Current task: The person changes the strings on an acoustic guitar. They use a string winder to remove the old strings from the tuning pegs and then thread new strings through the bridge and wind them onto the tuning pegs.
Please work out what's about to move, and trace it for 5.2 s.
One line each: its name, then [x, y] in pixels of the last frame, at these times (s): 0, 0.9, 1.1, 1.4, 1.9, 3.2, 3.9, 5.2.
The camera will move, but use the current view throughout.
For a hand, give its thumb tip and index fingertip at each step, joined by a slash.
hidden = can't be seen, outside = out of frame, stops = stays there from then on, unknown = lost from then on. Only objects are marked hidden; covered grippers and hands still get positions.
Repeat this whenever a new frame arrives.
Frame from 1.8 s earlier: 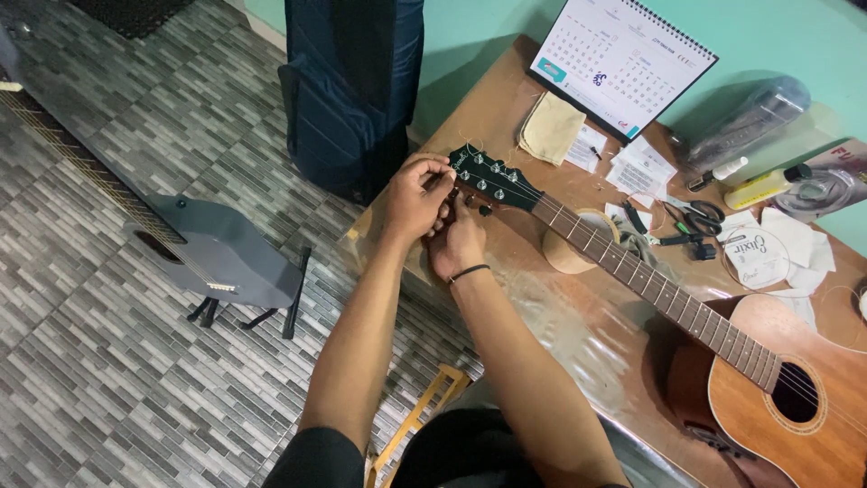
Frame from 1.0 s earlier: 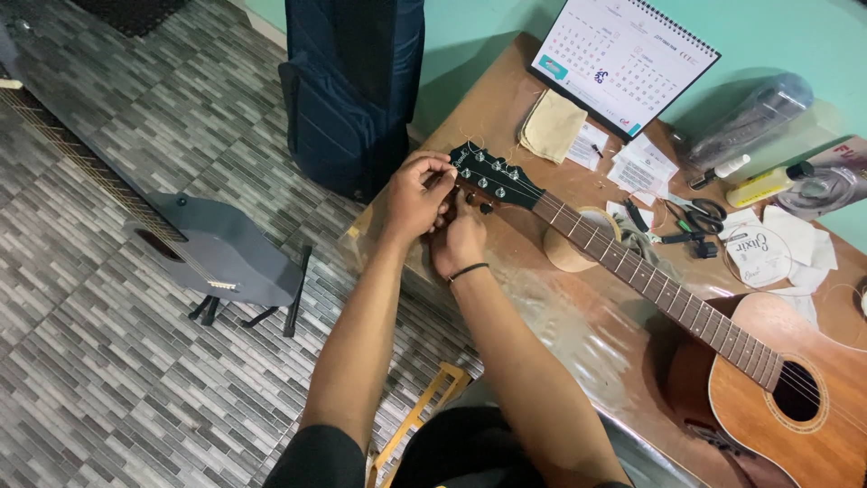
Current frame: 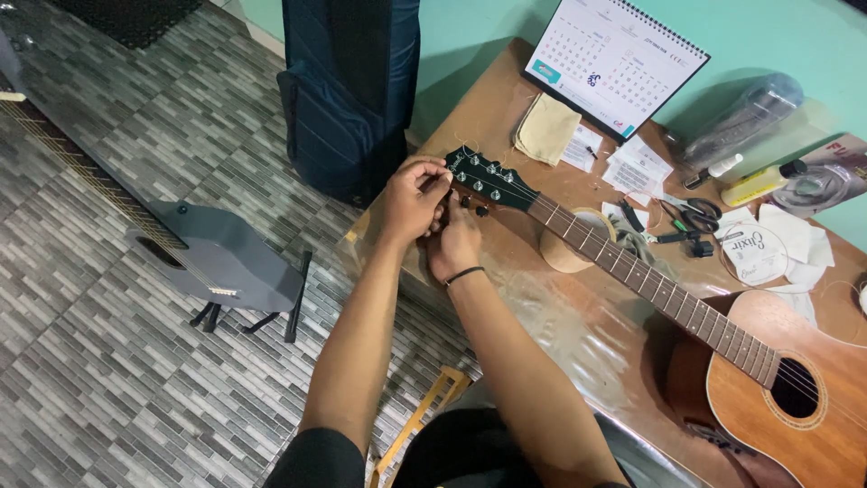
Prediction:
black string winder: [679, 237] [679, 237] [679, 237] [679, 237] [679, 237] [739, 231] [597, 280] [432, 260]
right hand: [454, 196]/[445, 211] [453, 196]/[440, 205] [453, 197]/[441, 205] [455, 195]/[442, 206] [450, 196]/[451, 215] [771, 215]/[777, 219] [622, 216]/[586, 228] [438, 222]/[438, 221]

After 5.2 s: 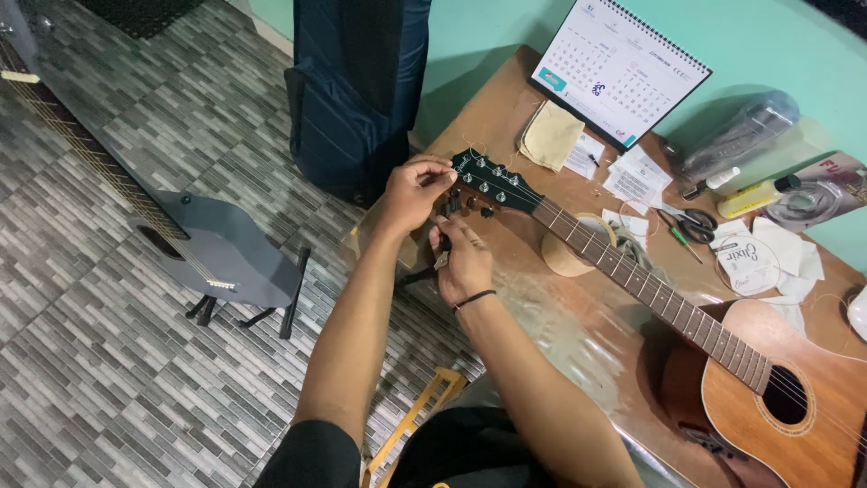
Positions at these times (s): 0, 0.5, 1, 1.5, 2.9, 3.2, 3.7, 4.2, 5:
black string winder: [433, 258] [430, 247] [422, 245] [420, 246] [433, 246] [424, 241] [417, 245] [422, 250] [442, 260]
right hand: [442, 220]/[442, 219] [438, 209]/[441, 208] [437, 201]/[433, 214] [426, 207]/[425, 215] [454, 215]/[437, 216] [442, 200]/[425, 203] [427, 207]/[414, 216] [443, 213]/[428, 219] [449, 217]/[447, 235]

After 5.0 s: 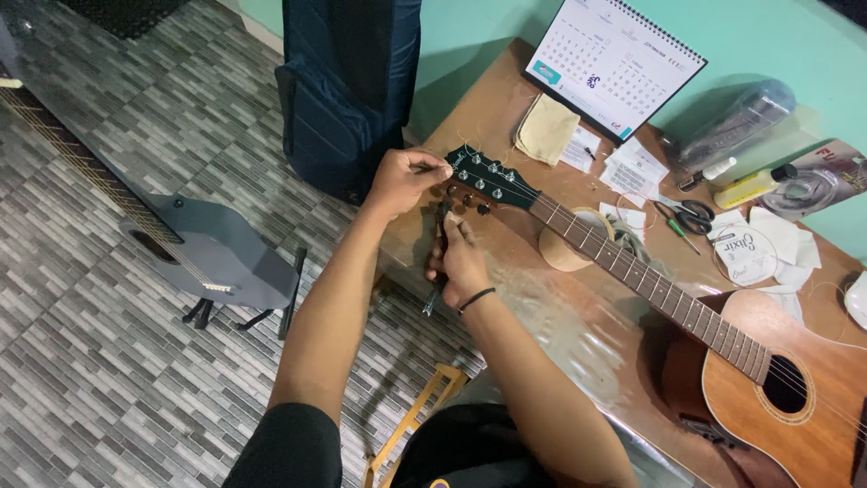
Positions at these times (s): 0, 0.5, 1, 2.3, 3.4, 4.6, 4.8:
brown acoustic guitar: [750, 358] [753, 359] [755, 359] [769, 365] [773, 365] [779, 369] [780, 368]
black string winder: [440, 258] [445, 258] [439, 242] [444, 237] [426, 238] [424, 240] [434, 245]
left hand: [452, 173]/[447, 167] [452, 174]/[447, 165] [451, 171]/[447, 165] [462, 164]/[453, 159] [462, 166]/[453, 160] [468, 166]/[461, 160] [468, 164]/[464, 159]
right hand: [446, 214]/[445, 232] [453, 214]/[439, 228] [461, 221]/[442, 215] [447, 211]/[439, 197] [450, 208]/[438, 212] [439, 218]/[430, 219] [454, 222]/[445, 224]

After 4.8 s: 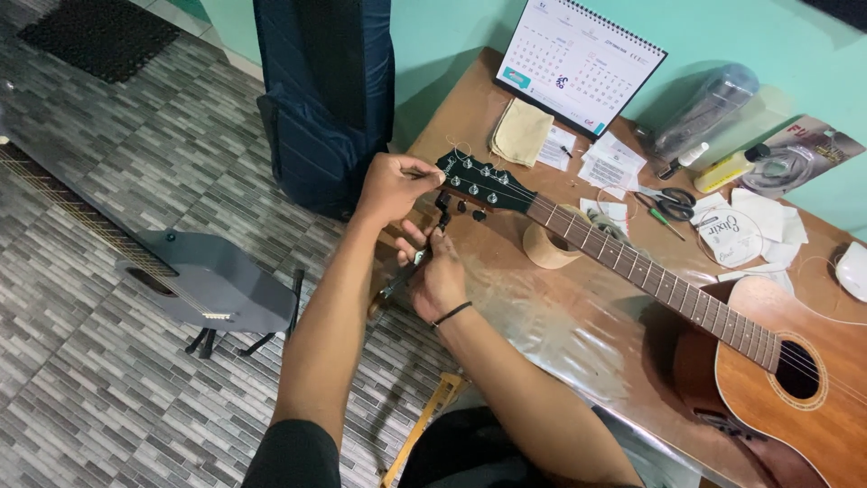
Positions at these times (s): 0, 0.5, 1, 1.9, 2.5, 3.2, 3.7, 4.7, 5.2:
black string winder: [419, 256] [418, 254] [402, 252] [406, 255] [413, 259] [421, 258] [402, 250] [433, 258] [431, 257]
right hand: [436, 232]/[427, 235] [437, 222]/[427, 228] [414, 220]/[403, 226] [417, 225]/[407, 230] [430, 233]/[420, 236] [442, 225]/[431, 231] [416, 218]/[402, 222] [445, 236]/[436, 239] [445, 231]/[433, 236]

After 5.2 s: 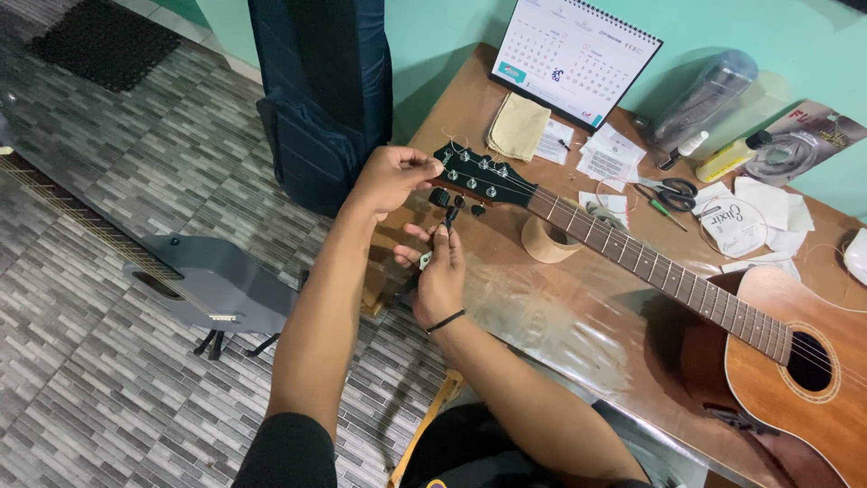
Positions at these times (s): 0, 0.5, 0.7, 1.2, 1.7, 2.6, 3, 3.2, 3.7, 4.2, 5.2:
brown acoustic guitar: [772, 339] [770, 339] [768, 341] [762, 337] [752, 332] [755, 332] [743, 341] [736, 343] [740, 347] [735, 341] [750, 333]
black string winder: [431, 253] [417, 250] [408, 251] [419, 274] [627, 228] [644, 217] [692, 219] [718, 236] [739, 255] [727, 249] [755, 221]
left hand: [438, 168]/[436, 165] [437, 171]/[435, 168] [436, 173]/[434, 169] [435, 173]/[434, 169] [431, 185]/[431, 177] [431, 187]/[432, 181] [438, 193]/[437, 179] [449, 192]/[448, 188] [446, 196]/[447, 189] [442, 191]/[447, 190] [737, 221]/[732, 212]
right hand: [443, 227]/[432, 232] [427, 220]/[416, 227] [416, 222]/[404, 225] [415, 263]/[405, 277] [603, 254]/[638, 250] [619, 249]/[652, 249] [657, 255]/[683, 256] [677, 268]/[726, 282] [697, 286]/[741, 297] [686, 278]/[716, 292] [796, 255]/[796, 232]

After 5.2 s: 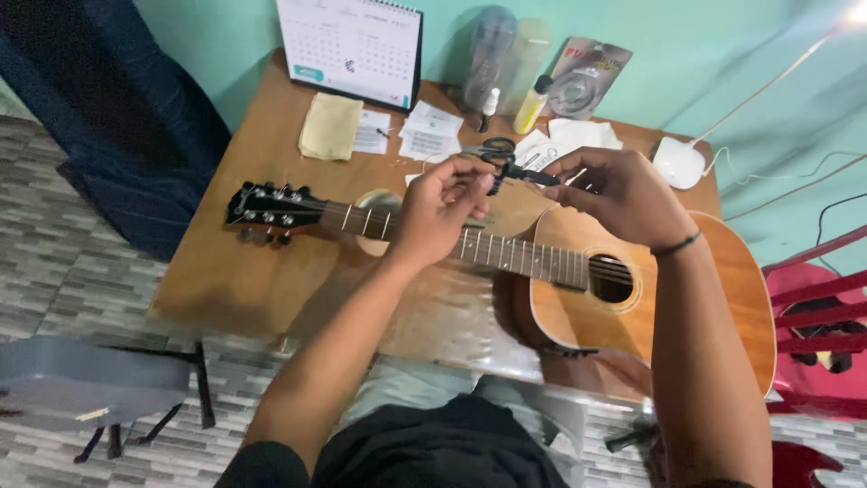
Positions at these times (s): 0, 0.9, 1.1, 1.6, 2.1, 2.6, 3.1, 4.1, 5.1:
black string winder: [522, 172] [493, 203] [497, 204] [508, 201] stops
coiled guitar string: [636, 189] [636, 189] [636, 189] [636, 189] [636, 189] [636, 189] [628, 199] [604, 221] [536, 236]
left hand: [487, 181]/[489, 172] [472, 201]/[459, 194] [472, 203]/[461, 195] [521, 300]/[523, 242] [515, 283]/[528, 251] [502, 290]/[527, 243] [505, 281]/[524, 244] [576, 212]/[584, 208] [517, 196]/[488, 217]
right hand: [552, 196]/[548, 175] [536, 200]/[521, 193] [577, 175]/[569, 167] [750, 266]/[746, 272] [756, 299]/[756, 290] [752, 283]/[769, 269] [610, 190]/[620, 192] [650, 195]/[641, 197] [576, 221]/[570, 219]

